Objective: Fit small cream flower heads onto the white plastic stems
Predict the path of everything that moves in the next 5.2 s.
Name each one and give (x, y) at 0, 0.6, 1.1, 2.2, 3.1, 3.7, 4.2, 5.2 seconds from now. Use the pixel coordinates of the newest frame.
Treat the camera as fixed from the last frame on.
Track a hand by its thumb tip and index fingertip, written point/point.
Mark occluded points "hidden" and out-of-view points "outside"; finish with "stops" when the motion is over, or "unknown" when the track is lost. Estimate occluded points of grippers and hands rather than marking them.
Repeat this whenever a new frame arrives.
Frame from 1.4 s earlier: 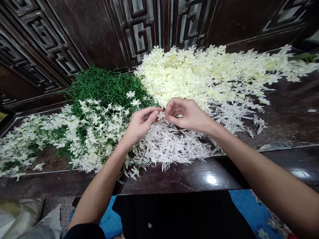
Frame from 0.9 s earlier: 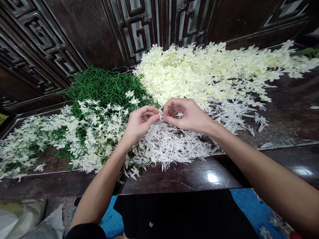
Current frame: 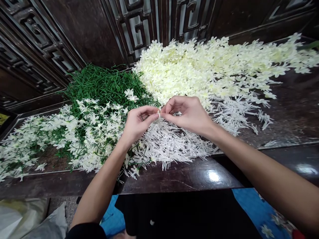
cream flower head: (159, 114) (160, 112) (160, 111) (162, 111) (167, 102) (166, 109) (164, 111) (163, 111)
white plastic stem: (160, 114) (162, 113) (161, 112) (163, 111) (169, 100) (166, 106) (165, 110) (164, 110)
left hand: (160, 117)/(161, 113) (159, 116)/(158, 111) (160, 116)/(159, 111) (161, 114)/(157, 105) (161, 115)/(157, 113) (160, 114)/(161, 114) (158, 111)/(159, 106) (162, 120)/(160, 113)
right hand: (162, 117)/(165, 115) (159, 126)/(155, 103) (159, 115)/(158, 109) (158, 114)/(161, 115) (164, 104)/(167, 105) (163, 109)/(165, 110) (159, 114)/(163, 116) (159, 115)/(162, 115)

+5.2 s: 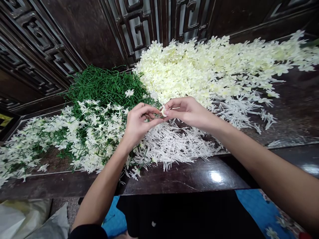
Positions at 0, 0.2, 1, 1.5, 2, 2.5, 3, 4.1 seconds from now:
left hand: (163, 120)/(161, 113) (162, 116)/(161, 113) (159, 113)/(160, 115) (158, 113)/(161, 115) (158, 113)/(160, 118) (158, 115)/(163, 119) stops
right hand: (160, 116)/(163, 115) (162, 112)/(165, 112) (165, 114)/(163, 115) (165, 115)/(161, 118) (164, 117)/(161, 120) (164, 118)/(161, 122) (163, 119)/(158, 110) (167, 116)/(161, 118)

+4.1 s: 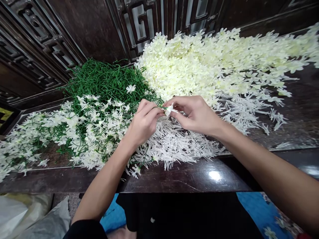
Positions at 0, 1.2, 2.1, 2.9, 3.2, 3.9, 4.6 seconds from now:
cream flower head: (169, 110) (168, 106) (132, 74) hidden hidden hidden hidden
green plastic sprig: (163, 109) (162, 107) (137, 92) hidden hidden (157, 103) hidden
left hand: (163, 112)/(164, 115) (162, 111)/(163, 113) (143, 97)/(136, 92) (98, 89)/(91, 92) (122, 89)/(116, 87) (155, 101)/(157, 98) (147, 100)/(147, 97)
right hand: (169, 114)/(163, 115) (164, 120)/(157, 100) (168, 102)/(167, 96) (161, 124)/(158, 121) (167, 112)/(159, 105) (168, 106)/(166, 105) (167, 117)/(163, 116)

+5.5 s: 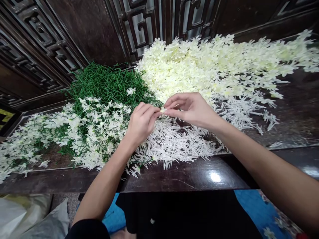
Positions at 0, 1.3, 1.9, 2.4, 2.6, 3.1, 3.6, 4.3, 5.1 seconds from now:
cream flower head: (162, 110) (158, 107) (157, 106) (156, 106) (156, 105) (156, 105) (158, 105) (161, 111) (161, 109)
white plastic stem: hidden hidden hidden hidden (161, 122) (166, 122) (166, 109) (166, 109) (163, 110)
left hand: (159, 112)/(161, 113) (155, 108)/(157, 107) (154, 108)/(156, 106) (153, 107)/(155, 105) (153, 107)/(155, 105) (153, 107)/(155, 106) (157, 108)/(157, 106) (160, 110)/(160, 110) (160, 111)/(160, 107)
right hand: (163, 115)/(164, 109) (162, 125)/(159, 121) (169, 118)/(166, 113) (160, 128)/(161, 128) (160, 125)/(161, 124) (162, 127)/(159, 123) (165, 114)/(167, 111) (163, 113)/(165, 108) (164, 114)/(162, 116)

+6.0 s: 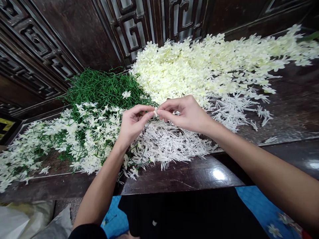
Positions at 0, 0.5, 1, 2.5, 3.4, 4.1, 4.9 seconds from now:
green plastic sprig: hidden hidden (155, 107) (155, 112) (154, 114) (155, 116) (155, 110)
white plastic stem: (157, 112) (158, 111) (163, 104) (161, 109) (160, 112) (162, 112) (162, 109)
left hand: (155, 113)/(156, 111) (156, 115)/(145, 102) (153, 110)/(156, 105) (157, 112)/(156, 116) (157, 113)/(155, 118) (154, 114)/(155, 120) (154, 112)/(157, 112)
right hand: (158, 116)/(155, 117) (154, 119)/(153, 116) (158, 111)/(160, 111) (158, 114)/(157, 116) (160, 115)/(156, 118) (159, 119)/(158, 121) (155, 121)/(152, 110)

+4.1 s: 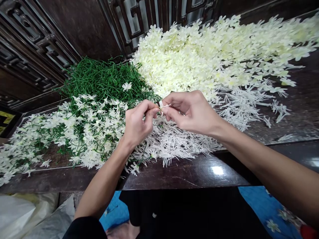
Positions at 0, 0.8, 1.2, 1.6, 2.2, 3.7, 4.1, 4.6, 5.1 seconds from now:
green plastic sprig: (159, 110) (159, 103) (142, 93) (144, 89) (144, 110) (138, 111) (135, 113) (132, 114) (132, 115)
cream flower head: (161, 107) (164, 103) (126, 87) (135, 74) (139, 104) (133, 107) (129, 110) (127, 111) (126, 112)
cream flower head: hidden hidden hidden (175, 112) (171, 111) (159, 105) (161, 104) stops
white plastic stem: hidden hidden hidden hidden hidden (166, 113) (163, 103) stops
left hand: (157, 108)/(158, 114) (157, 105)/(160, 105) (144, 98)/(143, 92) (146, 99)/(150, 93) (167, 113)/(170, 110) (156, 105)/(160, 103) (159, 107)/(162, 104) (160, 107)/(162, 104) (158, 106)/(165, 104)
right hand: (163, 113)/(161, 115) (159, 115)/(155, 102) (167, 93)/(167, 90) (177, 119)/(176, 119) (168, 110)/(170, 106) (165, 119)/(165, 119) (164, 110)/(166, 103) stops

